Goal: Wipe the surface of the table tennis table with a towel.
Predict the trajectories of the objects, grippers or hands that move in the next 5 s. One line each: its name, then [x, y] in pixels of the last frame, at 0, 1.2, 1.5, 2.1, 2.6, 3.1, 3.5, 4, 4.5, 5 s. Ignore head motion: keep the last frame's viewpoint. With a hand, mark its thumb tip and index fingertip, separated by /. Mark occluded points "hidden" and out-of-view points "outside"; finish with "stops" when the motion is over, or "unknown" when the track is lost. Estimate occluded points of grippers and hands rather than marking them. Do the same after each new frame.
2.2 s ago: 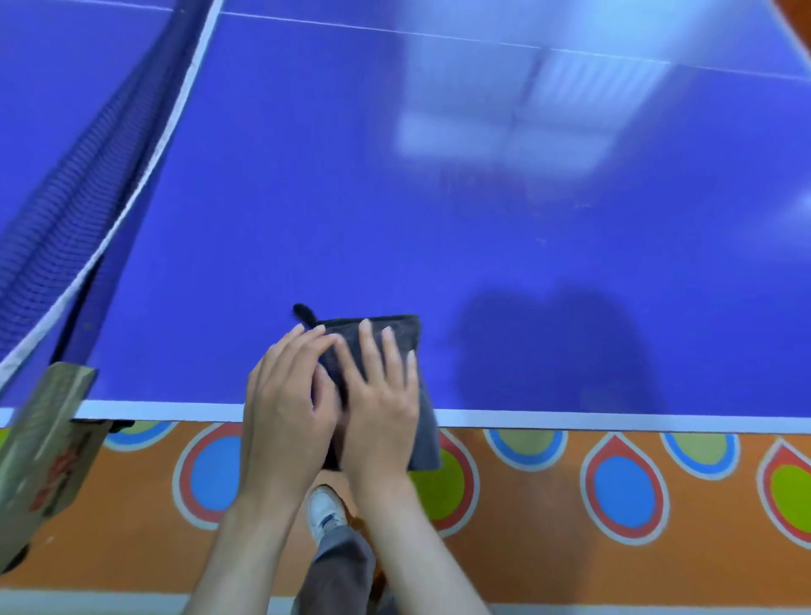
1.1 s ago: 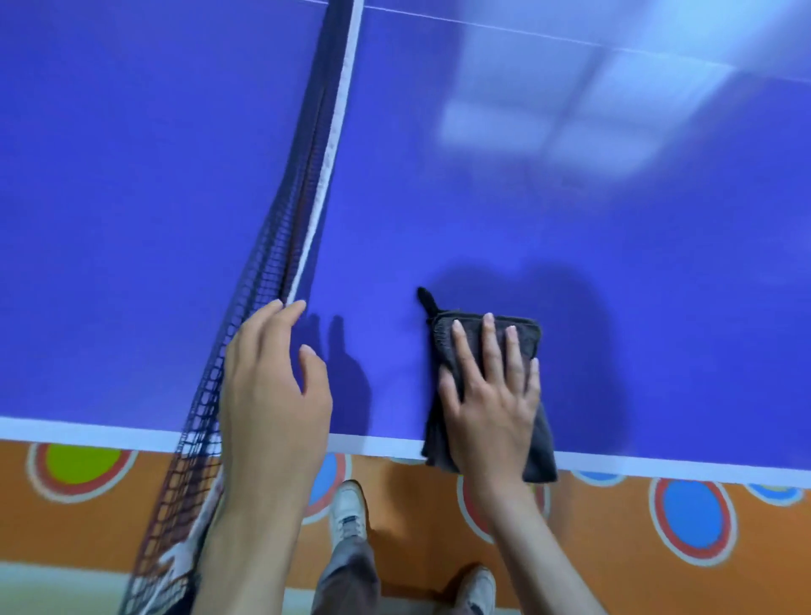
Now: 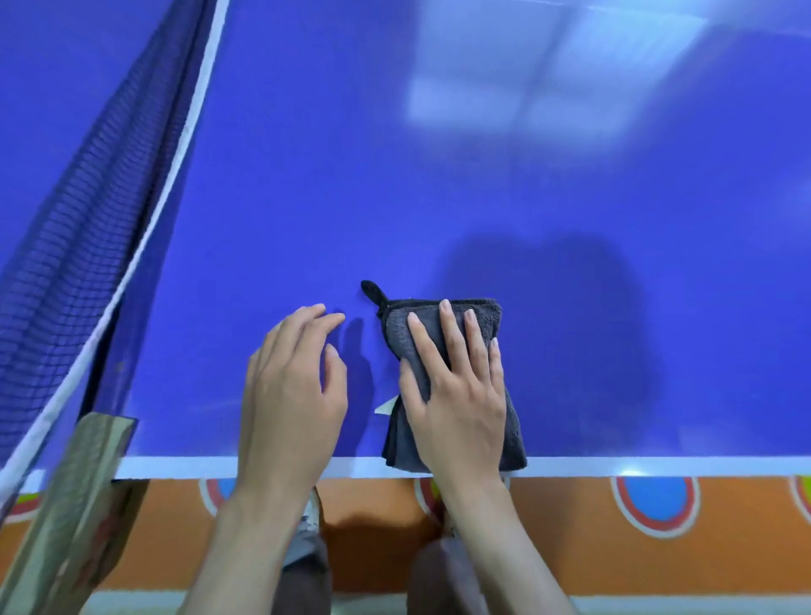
dark gray folded towel: [451, 384] [613, 301] [449, 285] [180, 313] [304, 253] [557, 256] [679, 285] [659, 205] [462, 172] [226, 161]
left hand: [327, 354]/[336, 320] [449, 301]/[459, 263] [272, 251]/[276, 216] [46, 225]/[48, 193] [166, 220]/[176, 193] [454, 233]/[462, 209] [571, 229]/[583, 206] [531, 212]/[543, 185] [298, 157]/[303, 130] [117, 140]/[112, 109]
right hand: [411, 362]/[423, 317] [577, 274]/[593, 237] [415, 264]/[428, 224] [133, 305]/[146, 255] [273, 241]/[273, 200] [528, 240]/[534, 200] [647, 268]/[659, 229] [628, 186]/[637, 151] [433, 153]/[445, 119] [186, 145]/[191, 109]

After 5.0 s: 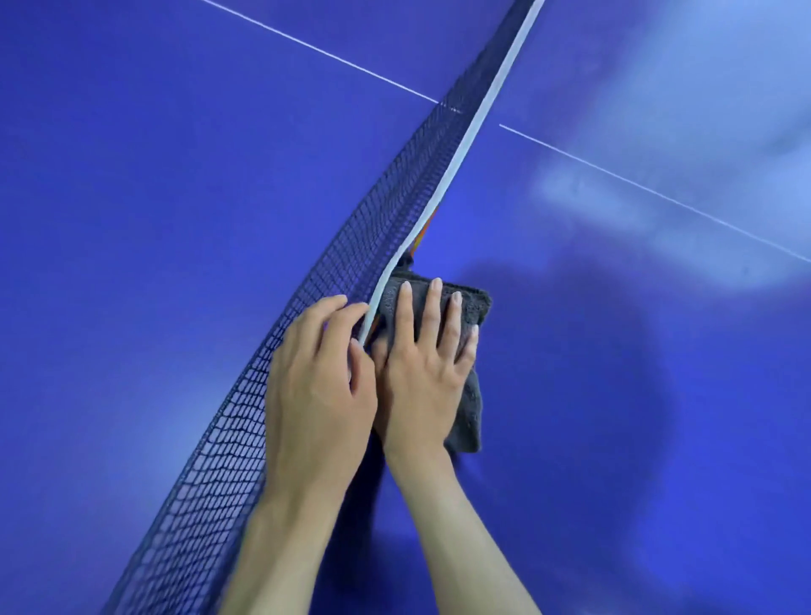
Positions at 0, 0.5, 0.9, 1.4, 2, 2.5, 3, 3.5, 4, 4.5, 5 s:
dark gray folded towel: [430, 361] [508, 366] [716, 453] outside outside [691, 398] [464, 278] [530, 286] [735, 393] outside outside
left hand: [350, 350]/[357, 312] [424, 366]/[437, 340] [616, 441]/[631, 417] outside [788, 479]/[808, 460] [560, 365]/[572, 345] [403, 305]/[412, 275] [455, 311]/[463, 288] [620, 391]/[633, 371] [795, 457]/[810, 441] [791, 416]/[808, 393]
right hand: [397, 331]/[416, 290] [488, 342]/[499, 302] [693, 424]/[707, 381] outside outside [664, 369]/[689, 329] [439, 252]/[454, 218] [510, 264]/[519, 227] [711, 367]/[729, 325] outside outside

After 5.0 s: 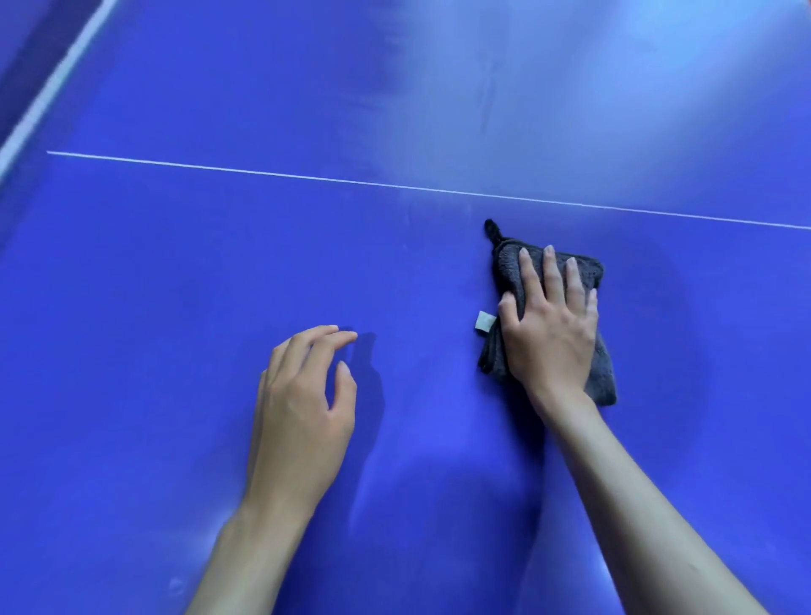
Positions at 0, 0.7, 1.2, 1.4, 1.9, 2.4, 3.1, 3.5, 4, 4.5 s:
dark gray folded towel: [549, 318] [139, 279] [28, 243] [50, 227] [221, 224] [451, 251] [510, 281] [513, 355] [511, 560] outside
left hand: [339, 370]/[352, 339] outside outside outside [39, 351]/[52, 323] [249, 360]/[265, 336] [289, 373]/[313, 354] [300, 440]/[324, 421] outside outside
right hand: [512, 296]/[530, 254] [90, 266]/[112, 222] outside outside/[12, 177] [187, 210]/[194, 168] [422, 231]/[437, 192] [483, 262]/[492, 224] [484, 333]/[487, 292] [481, 538]/[477, 486] outside

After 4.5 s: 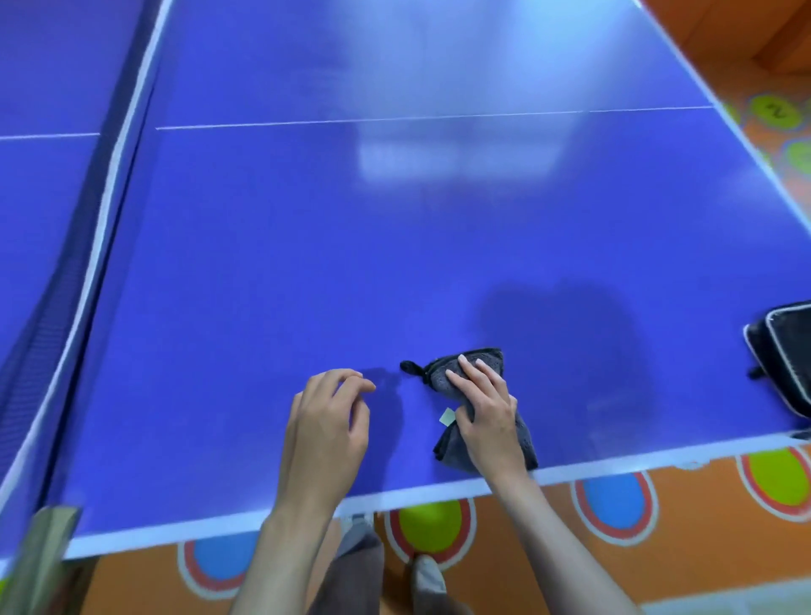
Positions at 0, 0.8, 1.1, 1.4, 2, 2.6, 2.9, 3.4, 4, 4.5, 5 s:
dark gray folded towel: [479, 411] outside outside outside outside outside outside outside [53, 270] [106, 175] [84, 196]
left hand: [352, 405]/[369, 393] outside outside outside outside outside outside outside outside outside outside
right hand: [463, 409]/[450, 373] [461, 608]/[440, 562] outside outside outside outside outside outside [40, 259]/[58, 232] [86, 166]/[100, 141] [62, 189]/[79, 165]

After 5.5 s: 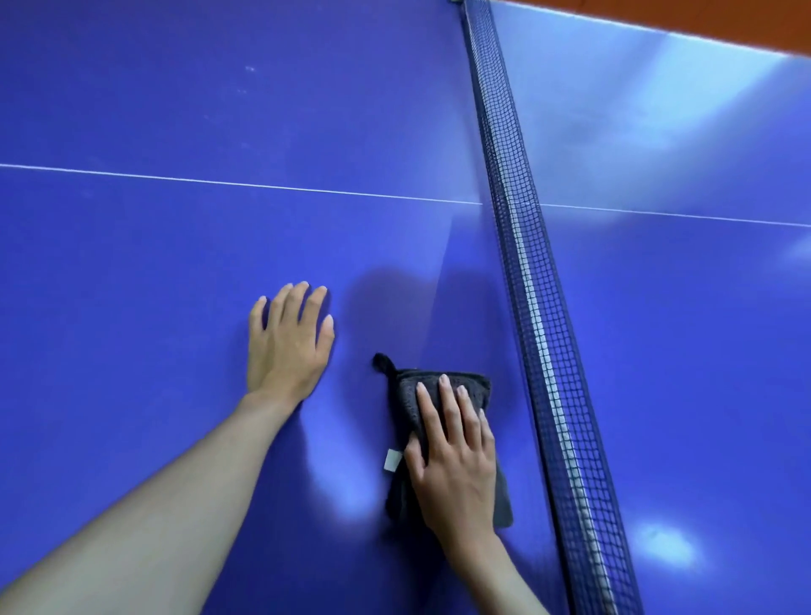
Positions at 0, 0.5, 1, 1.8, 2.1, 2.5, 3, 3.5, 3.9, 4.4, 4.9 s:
dark gray folded towel: [447, 446] [441, 288] [435, 234] [375, 467] [381, 357] [381, 238] [357, 300] [305, 470] [326, 303] [333, 229] [240, 395]
left hand: [323, 319]/[312, 293] [315, 318]/[301, 292] [317, 316]/[304, 283] [272, 326]/[262, 295] [271, 329]/[259, 299] [273, 329]/[261, 301] [275, 327]/[260, 294] [193, 330]/[189, 296] [188, 324]/[183, 297] [195, 325]/[188, 296] [153, 318]/[157, 290]
right hand: [420, 440]/[427, 390] [416, 277]/[423, 241] [413, 224]/[418, 196] [349, 456]/[357, 400] [355, 346]/[363, 302] [356, 229]/[363, 198] [331, 292]/[339, 255] [277, 458]/[286, 401] [300, 293]/[310, 255] [308, 218]/[318, 189] [210, 385]/[222, 336]

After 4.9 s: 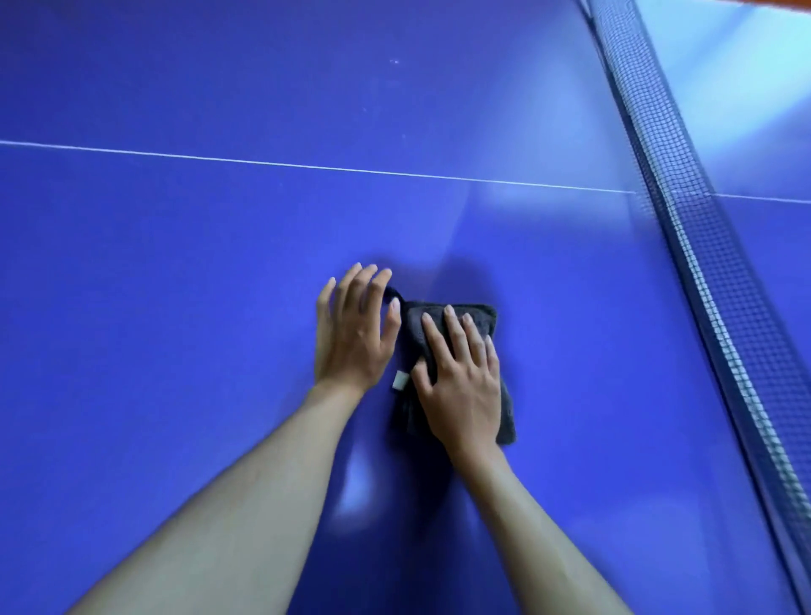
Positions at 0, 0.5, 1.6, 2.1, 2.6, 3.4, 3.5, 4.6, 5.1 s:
dark gray folded towel: [454, 373] [441, 342] [407, 347] [373, 405] [400, 225] [332, 368] [316, 405] [348, 206] [320, 316]
left hand: [389, 299]/[380, 274] [323, 291]/[317, 268] [334, 292]/[329, 268] [273, 288]/[265, 262] [276, 293]/[270, 268] [277, 292]/[273, 257] [273, 292]/[270, 261] [276, 292]/[270, 262] [250, 291]/[240, 260]
right hand: [426, 363]/[431, 318] [415, 330]/[422, 287] [382, 335]/[387, 297] [350, 389]/[357, 342] [378, 212]/[385, 183] [309, 352]/[319, 311] [290, 390]/[301, 345] [318, 197]/[325, 168] [288, 308]/[298, 271]

